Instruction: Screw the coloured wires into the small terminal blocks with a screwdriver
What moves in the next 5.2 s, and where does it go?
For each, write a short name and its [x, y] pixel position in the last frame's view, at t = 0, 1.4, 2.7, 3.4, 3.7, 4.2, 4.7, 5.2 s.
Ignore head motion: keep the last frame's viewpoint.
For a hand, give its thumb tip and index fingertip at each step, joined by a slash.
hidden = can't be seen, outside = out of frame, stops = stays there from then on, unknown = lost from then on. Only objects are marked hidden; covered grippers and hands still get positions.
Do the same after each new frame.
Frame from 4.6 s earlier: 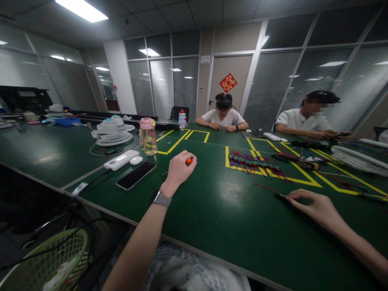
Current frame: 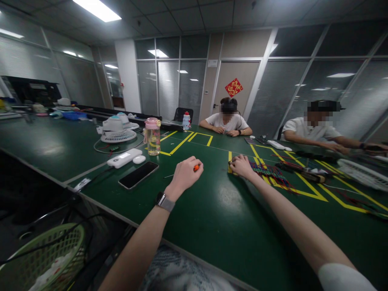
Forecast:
orange-handled screwdriver: [193, 169] [195, 173] [210, 179] [212, 175] [209, 176] stops
small terminal block with coloured wires: [231, 164] [202, 202] [203, 202] [202, 200] stops
left hand: [202, 165]/[201, 169] [191, 150]/[195, 157] [213, 162]/[217, 166] [221, 163]/[228, 159] [217, 161]/[220, 158] [216, 162]/[223, 156] [220, 165]/[222, 159] [218, 163]/[220, 161]
right hand: [230, 164]/[232, 166] [205, 206]/[202, 203] [207, 206]/[204, 202] [207, 202]/[205, 201] [207, 201]/[204, 200] stops

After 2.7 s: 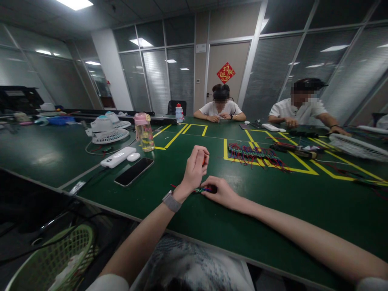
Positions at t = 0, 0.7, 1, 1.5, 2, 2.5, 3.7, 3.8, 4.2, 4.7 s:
left hand: [203, 151]/[208, 155] [212, 151]/[219, 146] [208, 149]/[211, 146] [207, 150]/[213, 144] [211, 153]/[213, 147] [209, 151]/[211, 149] [206, 150]/[211, 148] [205, 149]/[212, 144] [205, 149]/[212, 145] [209, 152]/[211, 149]

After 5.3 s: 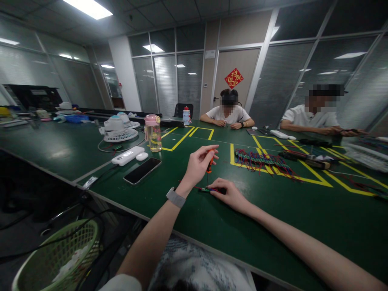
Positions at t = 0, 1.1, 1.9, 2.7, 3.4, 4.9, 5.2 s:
left hand: [215, 152]/[220, 148] [213, 151]/[219, 148] [211, 152]/[215, 144] stops

